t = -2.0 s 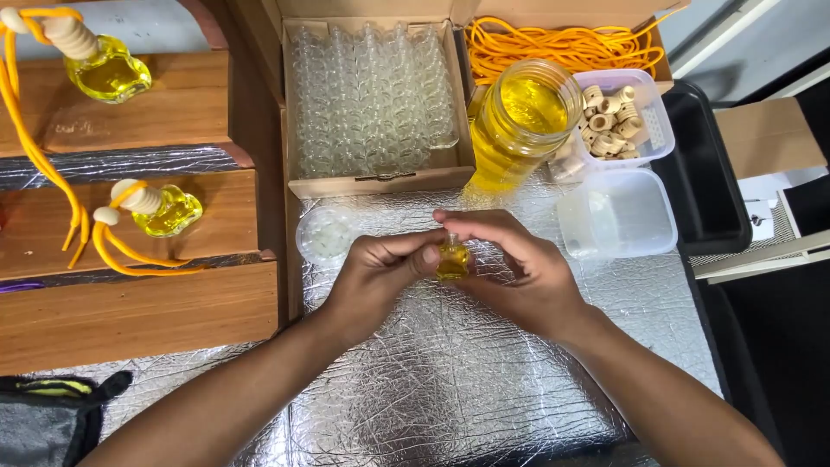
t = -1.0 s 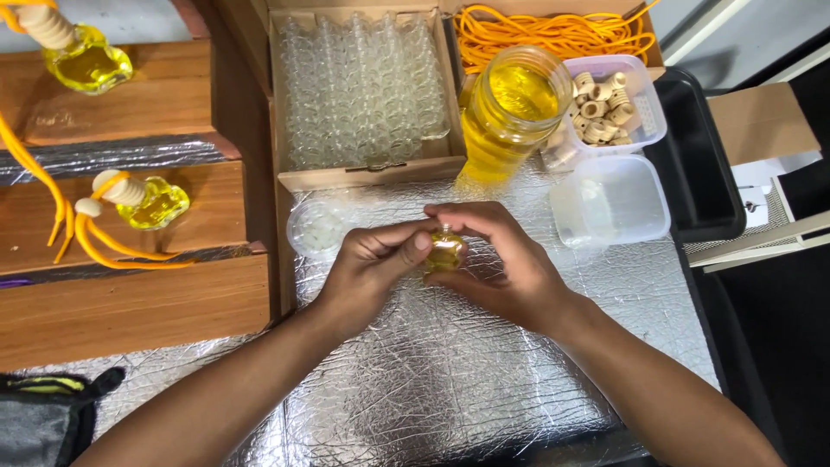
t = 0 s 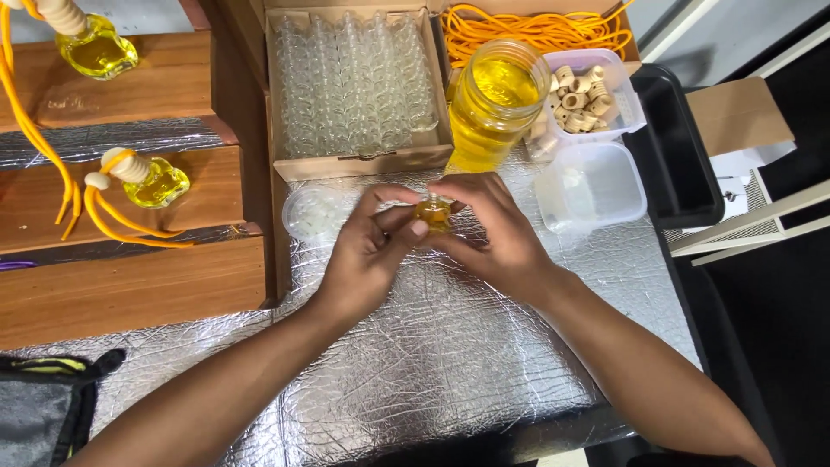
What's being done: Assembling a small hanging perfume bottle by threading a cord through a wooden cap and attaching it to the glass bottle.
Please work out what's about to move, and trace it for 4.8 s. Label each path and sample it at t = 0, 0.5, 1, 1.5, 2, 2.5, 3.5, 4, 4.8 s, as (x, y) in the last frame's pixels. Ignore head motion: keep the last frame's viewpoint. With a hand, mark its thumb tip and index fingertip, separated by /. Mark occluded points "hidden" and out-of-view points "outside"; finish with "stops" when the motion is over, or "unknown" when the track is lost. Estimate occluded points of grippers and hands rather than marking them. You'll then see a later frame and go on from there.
small glass bottle of yellow perfume: (433, 213) (448, 203) (430, 213) (429, 214) (462, 194) (440, 250) (429, 270) (430, 283) (435, 273)
dark grey cloth with black trim: (41, 410) (41, 410) (17, 423) (295, 417) (459, 312) (456, 291) (446, 310) (438, 293) (439, 301)
left hand: (421, 225)/(420, 195) (413, 247)/(404, 196) outside/(15, 432) outside/(309, 445) (442, 356)/(471, 322) (413, 285)/(396, 295) (400, 278)/(381, 288) (394, 272)/(403, 266) (389, 278)/(404, 256)
right hand: (427, 237)/(430, 184) (448, 229)/(450, 175) (428, 245)/(430, 187) (426, 243)/(431, 189) (457, 221)/(472, 169) (446, 275)/(432, 231) (444, 290)/(422, 255) (448, 302)/(425, 261) (452, 293)/(431, 262)

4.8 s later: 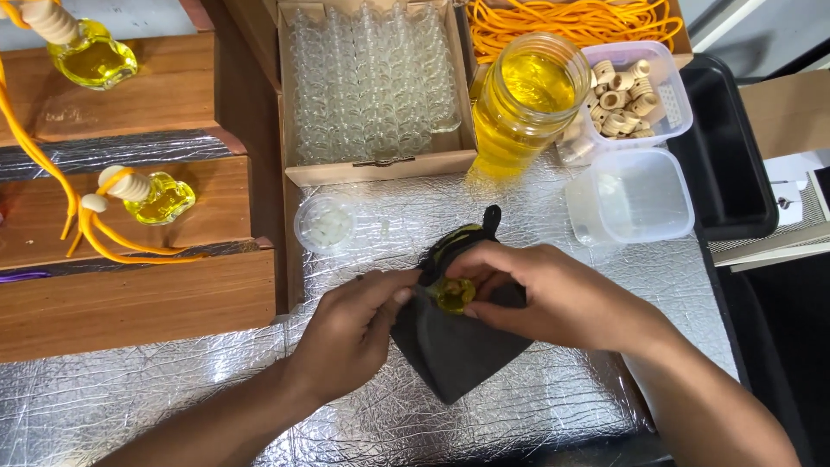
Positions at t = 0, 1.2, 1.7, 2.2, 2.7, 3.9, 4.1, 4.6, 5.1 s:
small glass bottle of yellow perfume: (453, 294) hidden (433, 311) (439, 311) (441, 291) (442, 285) (437, 282) (438, 288) (433, 300)
dark grey cloth with black trim: (456, 327) (439, 340) (446, 340) (444, 340) (441, 335) (441, 332) (440, 333) (436, 332) (442, 337)
left hand: (403, 298)/(420, 274) (413, 301)/(404, 314) (406, 311)/(402, 300) (406, 312)/(419, 294) (393, 283)/(417, 279) (399, 297)/(410, 286) (399, 296)/(414, 279) (417, 308)/(419, 276) (416, 309)/(418, 291)
right hand: (471, 317)/(449, 282) (451, 341)/(428, 316) (440, 333)/(433, 297) (450, 324)/(456, 298) (451, 303)/(450, 285) (455, 308)/(437, 270) (450, 307)/(435, 261) (440, 319)/(443, 285) (452, 304)/(425, 270)

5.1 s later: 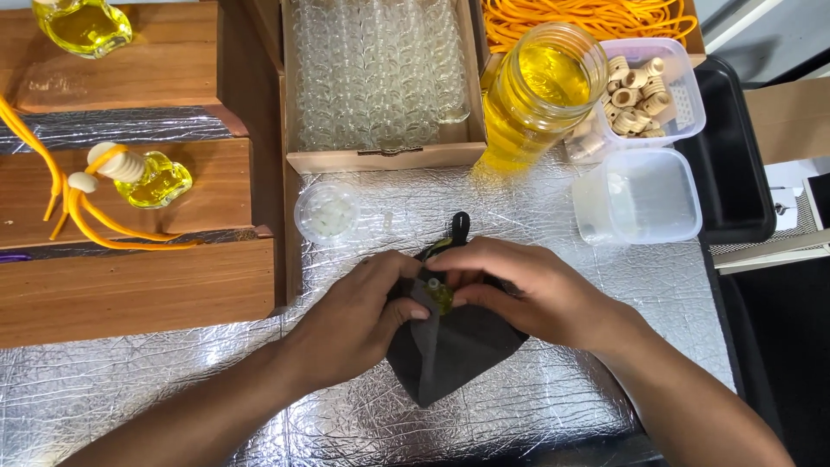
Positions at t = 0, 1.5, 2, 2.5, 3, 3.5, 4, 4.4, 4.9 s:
dark grey cloth with black trim: (446, 333) (447, 336) (433, 328) (431, 329) (430, 335) (434, 331) stops
left hand: (421, 304)/(423, 285) (394, 284)/(417, 282) (421, 304)/(408, 297) (431, 320)/(440, 314) (417, 301)/(434, 311) (416, 299)/(434, 288) (414, 296)/(434, 286) (412, 289)/(436, 278) (427, 300)/(442, 278)
right hand: (458, 300)/(433, 264) (469, 297)/(463, 293) (465, 318)/(461, 302) (468, 336)/(479, 329) (453, 344)/(462, 333) (451, 320)/(457, 311) (447, 322)/(456, 315) (458, 307)/(451, 298) (452, 323)/(450, 317)

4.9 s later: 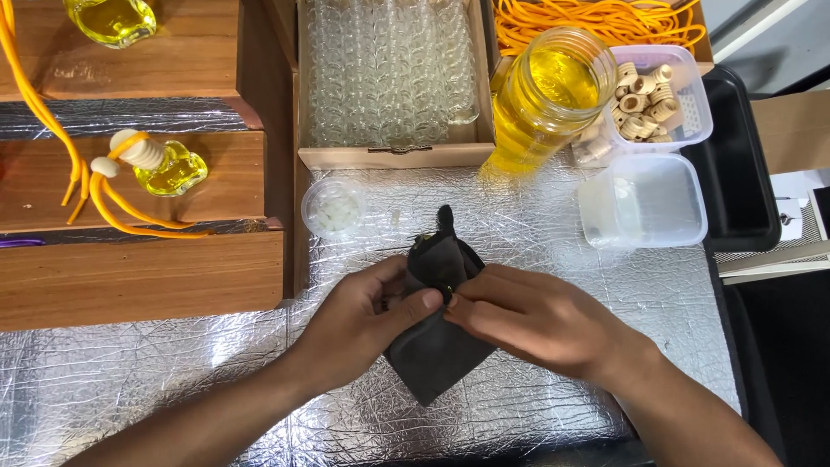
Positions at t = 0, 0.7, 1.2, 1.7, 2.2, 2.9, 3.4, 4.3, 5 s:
small glass bottle of yellow perfume: (442, 290) (441, 290) (432, 298) (444, 292) (440, 296) (432, 284) (440, 329) (475, 255) (479, 232)
dark grey cloth with black trim: (436, 324) (435, 326) (432, 327) (435, 325) (433, 324) (431, 318) (431, 326) (458, 328) (440, 321)
left hand: (434, 298)/(448, 277) (427, 292)/(446, 272) (419, 285)/(438, 270) (416, 281)/(438, 266) (426, 286)/(443, 277) (424, 287)/(435, 259) (435, 295)/(451, 280) (402, 348)/(457, 325) (387, 292)/(371, 303)
right hand: (459, 321)/(458, 314) (469, 310)/(467, 302) (451, 313)/(459, 306) (463, 310)/(459, 295) (450, 318)/(464, 313) (455, 315)/(448, 303) (450, 348)/(451, 311) (501, 252)/(489, 237) (490, 231)/(500, 215)

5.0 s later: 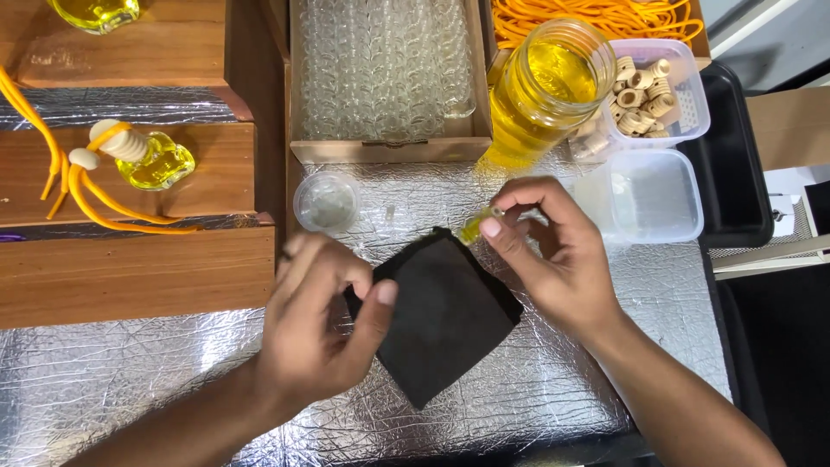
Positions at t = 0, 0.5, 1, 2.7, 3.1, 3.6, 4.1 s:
small glass bottle of yellow perfume: (475, 227) (462, 198) (455, 206) (448, 198) (448, 198) (448, 198) (427, 179)
dark grey cloth with black trim: (434, 318) (452, 334) (407, 358) (23, 394) outside stops
left hand: (380, 289)/(364, 300) (451, 366)/(482, 305) (463, 370)/(440, 370) (115, 415)/(130, 402) (355, 375)/(368, 364) (395, 296)/(386, 269) (444, 249)/(406, 182)
right hand: (486, 226)/(496, 210) (468, 200)/(483, 188) (463, 219)/(472, 200) (431, 252)/(390, 247) (368, 229)/(320, 203) (423, 226)/(428, 183) (433, 188)/(425, 160)

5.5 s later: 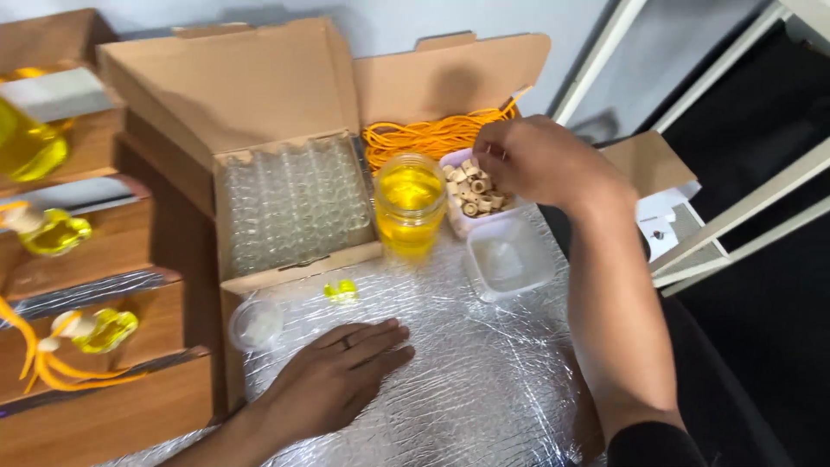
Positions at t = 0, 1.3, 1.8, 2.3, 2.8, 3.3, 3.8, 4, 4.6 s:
small wooden cap: hidden (483, 169) (357, 310) (347, 333) (352, 330) stops
left hand: (381, 378)/(410, 354) (381, 375)/(410, 353) (341, 363)/(360, 366) (342, 331)/(348, 328) (346, 335)/(344, 323) (339, 329)/(357, 335) (348, 336)/(360, 331) (355, 339)/(357, 329) (355, 333)/(357, 327)
right hand: (484, 161)/(480, 166) (495, 177)/(476, 167) (381, 334)/(347, 306) (350, 350)/(342, 329) (355, 345)/(351, 319) (356, 342)/(352, 320) (358, 343)/(353, 317) (356, 346)/(355, 318) (363, 345)/(357, 323)

